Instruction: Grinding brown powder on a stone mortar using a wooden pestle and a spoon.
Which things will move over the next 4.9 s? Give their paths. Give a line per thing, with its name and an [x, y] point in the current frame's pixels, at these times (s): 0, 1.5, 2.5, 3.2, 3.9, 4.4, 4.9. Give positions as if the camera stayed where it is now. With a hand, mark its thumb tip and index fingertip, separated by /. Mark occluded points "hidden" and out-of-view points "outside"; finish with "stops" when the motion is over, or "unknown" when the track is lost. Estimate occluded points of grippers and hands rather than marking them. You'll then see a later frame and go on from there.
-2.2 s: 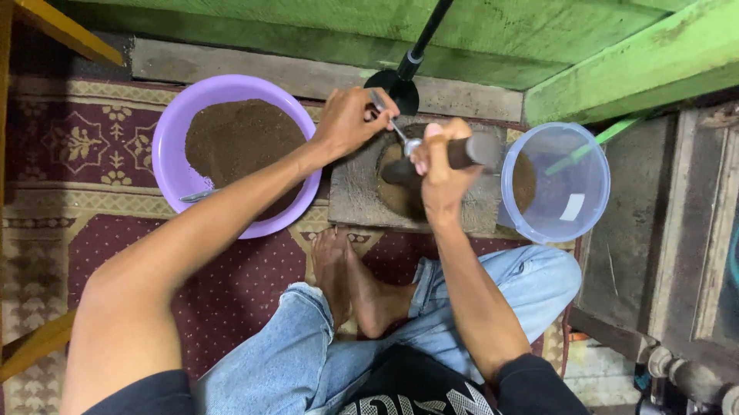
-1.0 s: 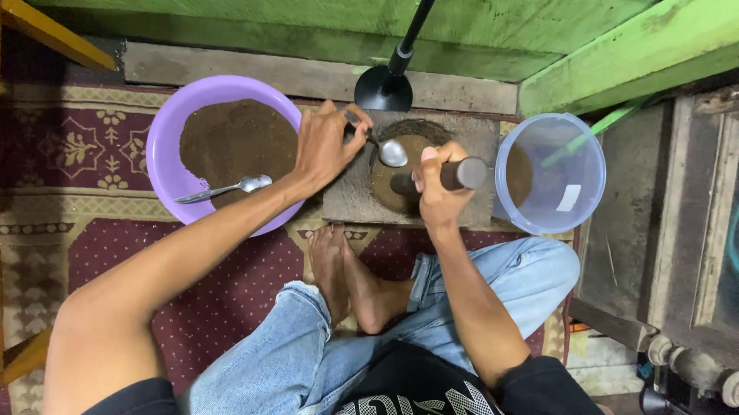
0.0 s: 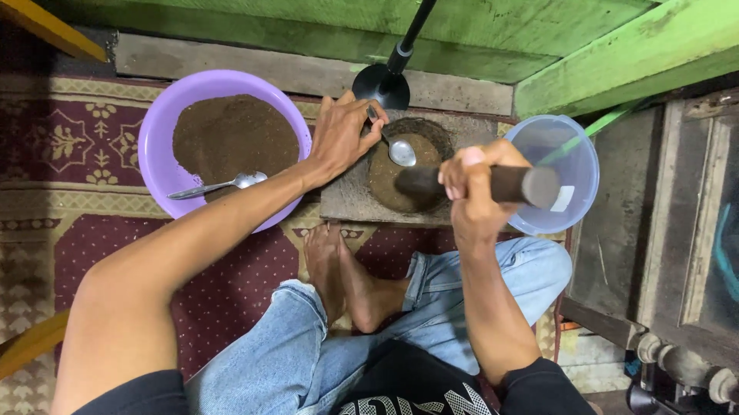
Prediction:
dark wooden pestle: [477, 183] [518, 197] [457, 185] [486, 165] [490, 145] [495, 168] [535, 148]
metal spoon: [387, 138] [396, 138] [394, 137] [382, 144] [381, 138] [381, 142] [383, 154]
left hand: [379, 121]/[381, 123] [388, 119]/[391, 119] [390, 122]/[391, 120] [372, 128]/[362, 130] [366, 126]/[369, 125] [368, 128]/[371, 128] [371, 139]/[375, 138]
right hand: [468, 150]/[468, 183] [522, 162]/[517, 190] [456, 155]/[457, 180] [487, 130]/[483, 159] [491, 109]/[484, 136] [493, 133]/[486, 161] [545, 108]/[536, 137]

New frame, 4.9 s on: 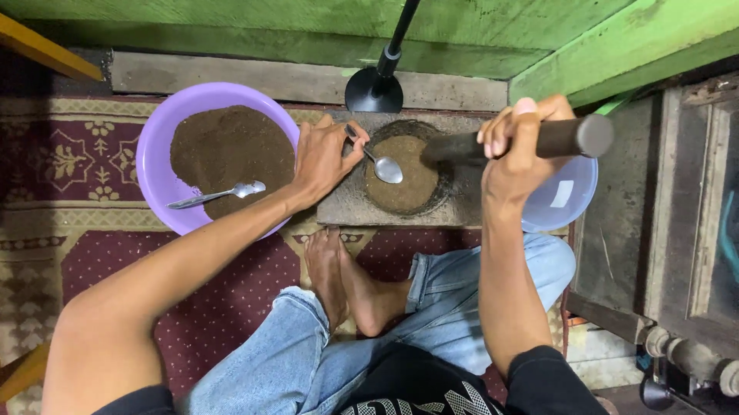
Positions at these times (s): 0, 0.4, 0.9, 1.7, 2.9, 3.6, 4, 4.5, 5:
dark wooden pestle: [517, 142] [479, 128] [473, 113] [445, 132] [488, 157] [501, 171] [446, 163] [457, 164] [502, 146]
metal spoon: [372, 156] [371, 156] [369, 171] [368, 179] [363, 171] [366, 137] [369, 141] [363, 147] [364, 167]
left hand: [359, 142]/[362, 141] [359, 142]/[360, 141] [359, 161]/[360, 157] [356, 167]/[358, 166] [352, 159]/[354, 157] [354, 123]/[358, 125] [355, 127]/[359, 131] [347, 135]/[351, 136] [350, 156]/[354, 154]
right hand: [524, 102]/[517, 131] [479, 95]/[477, 121] [465, 81]/[475, 89] [434, 101]/[431, 126] [481, 119]/[479, 148] [505, 133]/[501, 157] [439, 132]/[436, 156] [455, 132]/[448, 157] [505, 104]/[498, 134]

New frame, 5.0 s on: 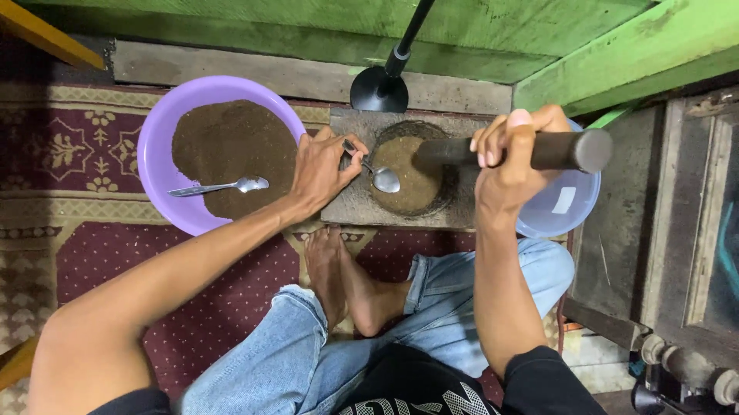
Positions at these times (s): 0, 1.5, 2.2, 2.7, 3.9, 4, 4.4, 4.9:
dark wooden pestle: [513, 152] [441, 143] [428, 119] [452, 135] [468, 156] [486, 161] [441, 163] [520, 158]
metal spoon: [369, 167] [368, 177] [369, 177] [367, 175] [381, 132] [382, 136] stops
left hand: [356, 156]/[361, 154] [354, 169]/[358, 167] [357, 166]/[360, 164] [355, 165]/[359, 164] [370, 125]/[376, 123] [372, 125]/[377, 125] [371, 124]/[376, 125] [365, 129]/[369, 129]
right hand: [518, 110]/[509, 141] [432, 109]/[426, 135] [413, 88]/[410, 117] [440, 98]/[442, 134] [473, 121]/[466, 149] [487, 126]/[481, 153] [428, 135]/[426, 162] [532, 119]/[524, 150]

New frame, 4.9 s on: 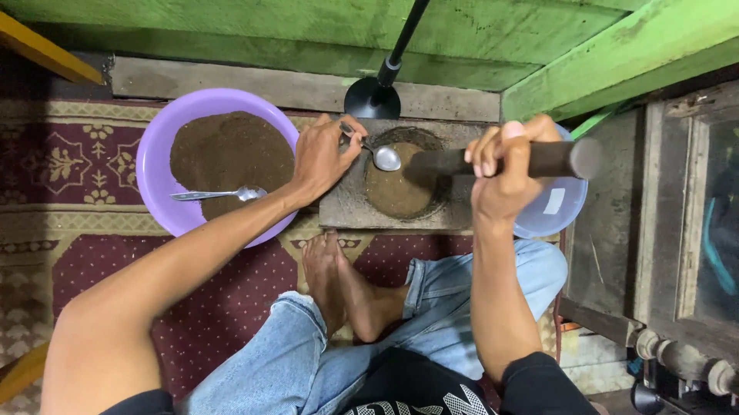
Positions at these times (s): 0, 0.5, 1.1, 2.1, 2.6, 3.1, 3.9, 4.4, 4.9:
dark wooden pestle: [505, 160] [490, 159] [467, 164] [488, 193] [458, 185] [443, 171] [476, 152] [486, 153] [523, 149]
metal spoon: [368, 146] [369, 148] [373, 151] [377, 151] [376, 145] [379, 137] [371, 154] [374, 163] [373, 163]
left hand: [355, 137]/[359, 137] [358, 138]/[363, 139] [364, 139]/[369, 141] [370, 138]/[373, 138] [367, 135]/[372, 133] [366, 126]/[370, 126] [356, 144]/[359, 143] [362, 152]/[365, 150] [362, 151]/[366, 151]
right hand: [514, 122]/[508, 152] [496, 124]/[493, 149] [463, 132]/[461, 158] [490, 161]/[486, 187] [453, 159]/[455, 185] [433, 142]/[433, 170] [472, 119]/[468, 150] [482, 121]/[479, 148] [533, 110]/[523, 142]

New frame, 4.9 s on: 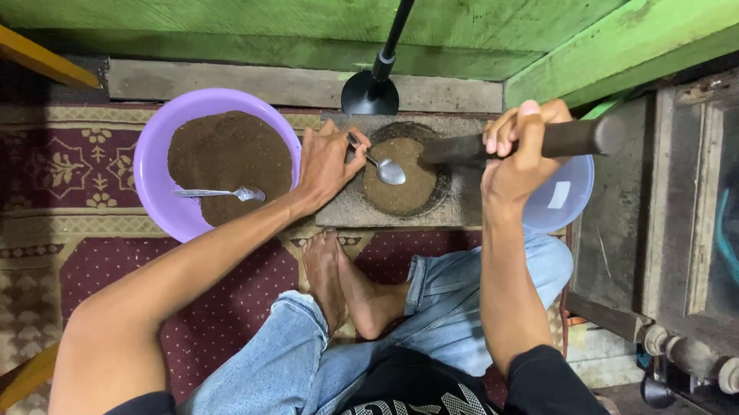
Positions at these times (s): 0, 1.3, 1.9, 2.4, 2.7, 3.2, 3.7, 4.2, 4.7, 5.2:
dark wooden pestle: [522, 143] [489, 129] [473, 119] [451, 113] [465, 117] [437, 120] [441, 118] [442, 122] [413, 126] [397, 142]
metal spoon: [372, 159] [369, 153] [368, 158] [367, 171] [367, 168] [361, 173] [359, 171] [354, 179] [359, 179] [365, 200]
left hand: [360, 148]/[364, 147] [354, 142]/[357, 140] [354, 150]/[357, 148] [354, 162]/[357, 161] [350, 159]/[354, 156] [349, 165]/[352, 163] [343, 162]/[345, 161] [339, 171]/[343, 171] [339, 171]/[342, 170] [349, 194]/[352, 192]
right hand: [532, 102]/[523, 136] [492, 89]/[487, 121] [478, 84]/[476, 113] [440, 81]/[439, 109] [458, 79]/[457, 110] [425, 87]/[423, 116] [426, 79]/[420, 111] [428, 82]/[429, 122] [397, 95]/[399, 128] [377, 115]/[379, 147]

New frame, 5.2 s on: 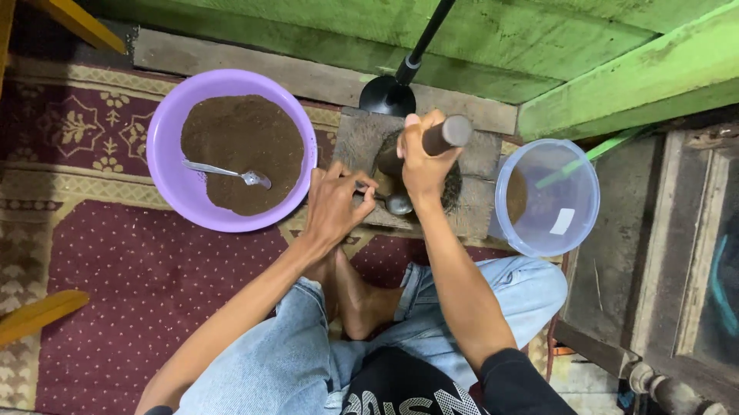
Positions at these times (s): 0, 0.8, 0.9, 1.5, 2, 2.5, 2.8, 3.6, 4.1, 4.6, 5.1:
dark wooden pestle: [426, 144] [424, 167] [442, 158] [487, 191] [521, 201] [471, 192] [452, 200] [426, 179] [517, 199] [504, 214] [472, 222]
metal spoon: [381, 198] [373, 204] [386, 193] [387, 145] [392, 150] [385, 158] [385, 157] [392, 139] [409, 145] [414, 156] [436, 149]
left hand: [367, 191]/[370, 189] [378, 203]/[381, 202] [368, 191]/[375, 191] [377, 129]/[367, 136] [387, 127]/[378, 136] [372, 143]/[376, 144] [375, 143]/[377, 142] [389, 129]/[388, 130] [405, 126]/[398, 130] [408, 141]/[410, 141] [434, 136]/[425, 137]
right hand: [411, 116]/[409, 147] [404, 139]/[406, 171] [422, 126]/[421, 160] [484, 158]/[477, 189] [526, 166]/[520, 199] [463, 161]/[465, 193] [444, 169]/[439, 202] [407, 152]/[411, 183] [525, 163]/[516, 195] [503, 191]/[504, 210] [466, 196]/[467, 227]

